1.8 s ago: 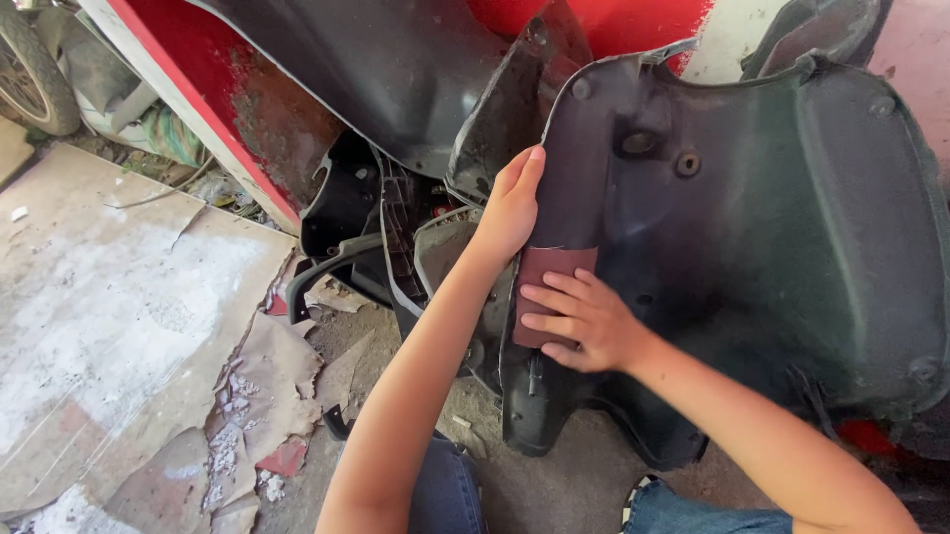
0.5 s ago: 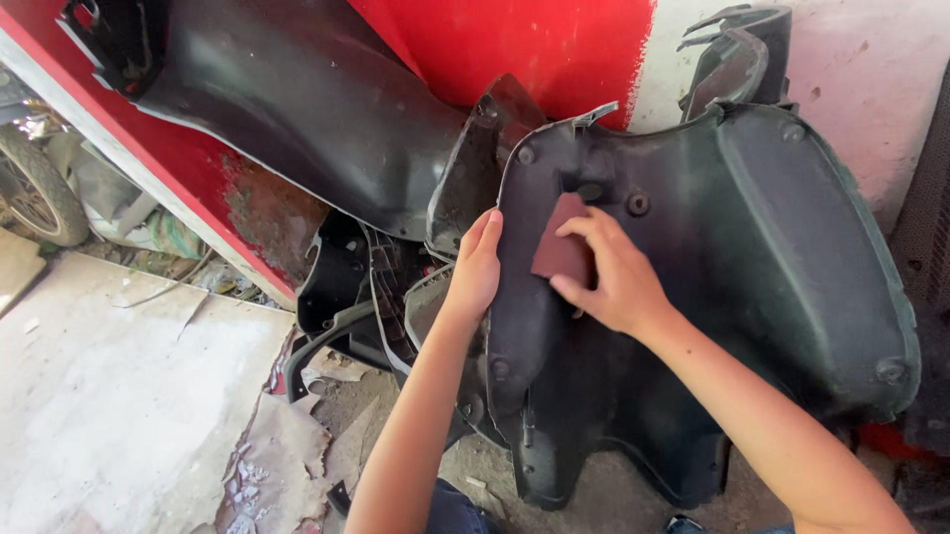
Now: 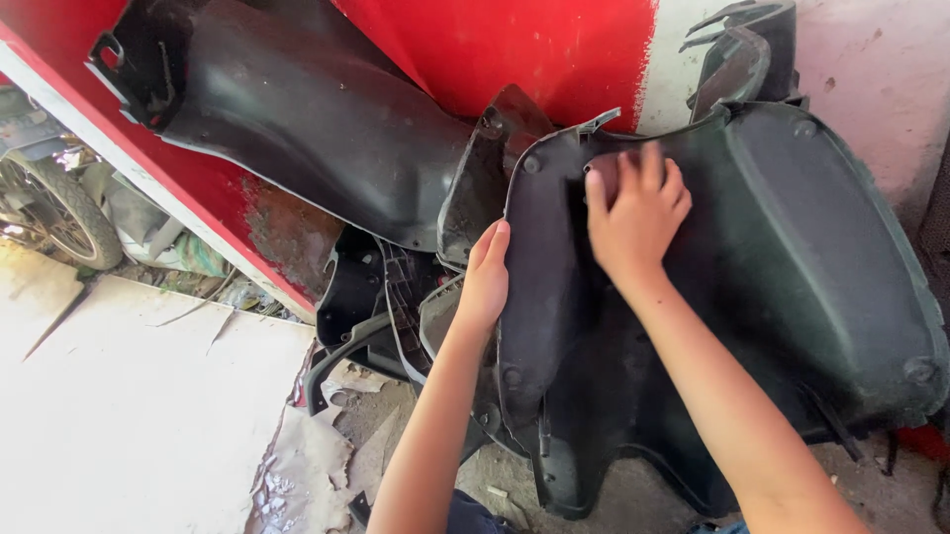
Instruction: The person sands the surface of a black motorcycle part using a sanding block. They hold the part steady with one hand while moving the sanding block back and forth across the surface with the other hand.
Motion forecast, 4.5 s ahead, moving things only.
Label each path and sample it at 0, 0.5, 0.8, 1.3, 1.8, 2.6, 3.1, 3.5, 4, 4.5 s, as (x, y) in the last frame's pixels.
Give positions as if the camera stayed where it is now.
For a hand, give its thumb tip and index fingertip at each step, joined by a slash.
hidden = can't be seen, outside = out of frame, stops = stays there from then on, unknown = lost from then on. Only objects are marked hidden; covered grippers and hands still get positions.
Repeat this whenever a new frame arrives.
reddish-brown sandpaper pad: (609, 178) (573, 183) (606, 181) (602, 179) (599, 180) (605, 189) (638, 179) (607, 174) (568, 195) (560, 198)
right hand: (588, 182)/(628, 156) (573, 187)/(592, 156) (597, 186)/(613, 147) (584, 196)/(604, 155) (582, 202)/(614, 157) (606, 219)/(635, 157) (619, 216)/(637, 156) (598, 183)/(620, 155) (551, 226)/(567, 167) (562, 211)/(560, 164)

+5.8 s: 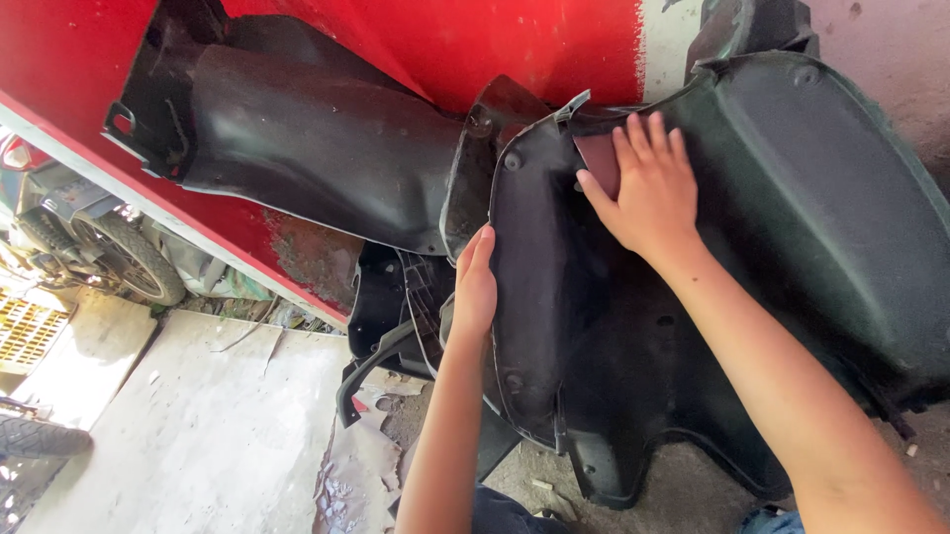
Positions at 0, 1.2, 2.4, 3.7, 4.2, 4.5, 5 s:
reddish-brown sandpaper pad: (606, 163) (572, 169) (612, 163) (688, 128) (703, 136) (708, 127) (675, 152)
left hand: (483, 231)/(493, 225) (482, 229)/(494, 222) (484, 229)/(497, 222) (494, 224)/(516, 213) stops
right hand: (583, 178)/(619, 129) (600, 206)/(574, 165) (630, 189)/(608, 150) (670, 183)/(659, 144) (670, 200)/(654, 163) (686, 190)/(673, 147) (649, 189)/(641, 148)

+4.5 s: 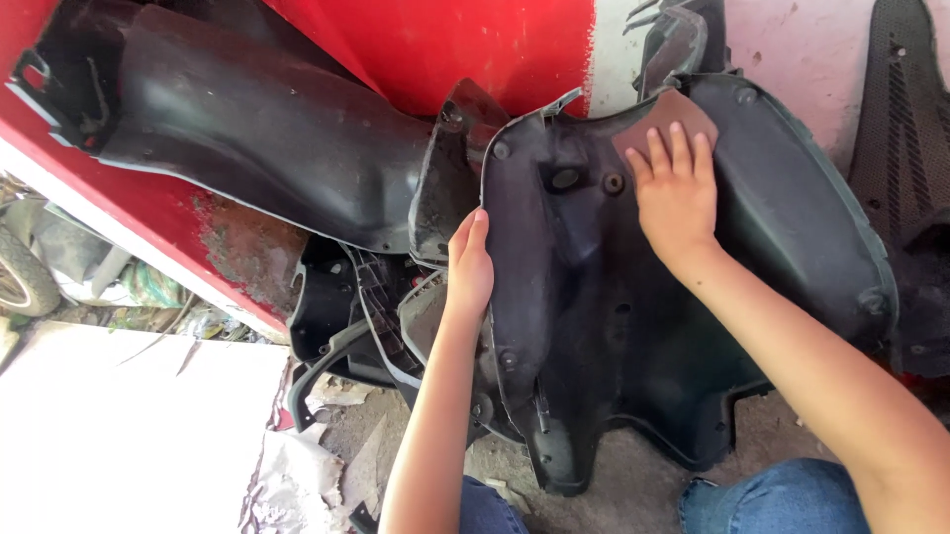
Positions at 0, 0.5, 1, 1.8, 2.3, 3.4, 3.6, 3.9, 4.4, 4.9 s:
reddish-brown sandpaper pad: (663, 133) (636, 153) (635, 144) (614, 222) (573, 273) (547, 295) (554, 268) (552, 261) (520, 350) (528, 306)
left hand: (479, 213)/(494, 204) (480, 212)/(491, 203) (479, 211)/(496, 200) (476, 210)/(486, 200) (476, 205)/(493, 196) (472, 207)/(490, 199) (467, 207)/(476, 197) (467, 206)/(474, 198) (469, 204)/(491, 196) (467, 206)/(486, 195)
right hand: (644, 186)/(633, 149) (613, 185)/(607, 148) (624, 176)/(605, 140) (620, 261)/(583, 223) (593, 315)/(565, 246) (588, 329)/(553, 271) (579, 308)/(537, 280) (565, 309)/(530, 300) (555, 361)/(519, 367) (560, 335)/(519, 347)

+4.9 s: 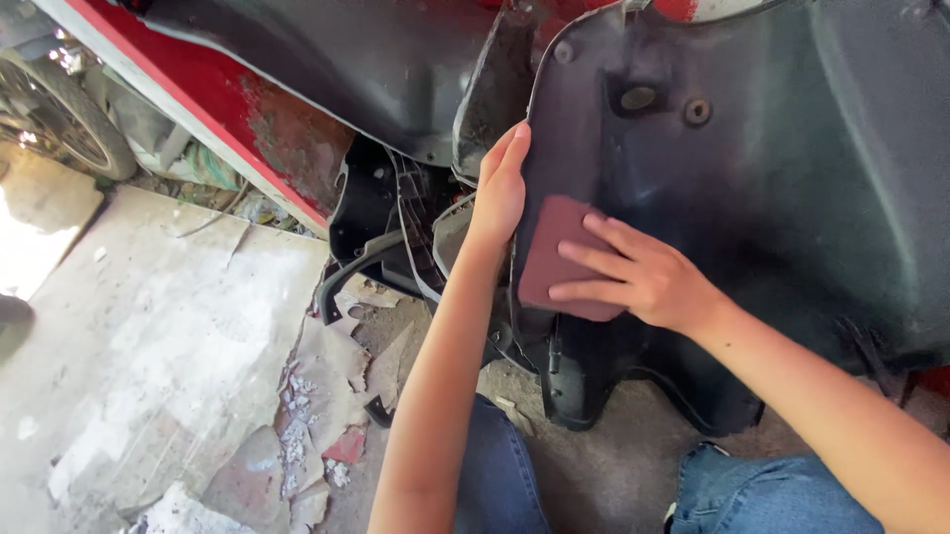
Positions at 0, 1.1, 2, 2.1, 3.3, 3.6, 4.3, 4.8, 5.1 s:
reddish-brown sandpaper pad: (572, 258) (587, 236) (651, 215) (617, 258) (609, 248) (637, 231) (736, 163) (634, 242) (645, 235)
right hand: (603, 297)/(552, 304) (617, 289)/(571, 263) (655, 270)/(633, 203) (629, 302)/(618, 227) (613, 300)/(612, 217) (622, 294)/(620, 218) (728, 215)/(697, 169) (649, 290)/(624, 226) (660, 279)/(630, 233)

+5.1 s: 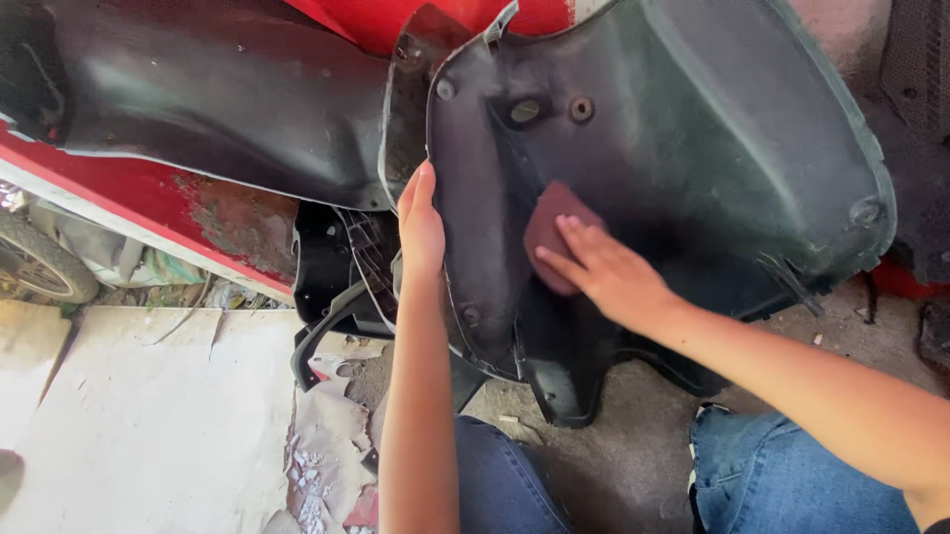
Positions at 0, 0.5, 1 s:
reddish-brown sandpaper pad: (561, 236) (695, 159) (704, 203)
right hand: (587, 273)/(546, 239) (704, 221)/(689, 177) (719, 238)/(708, 212)

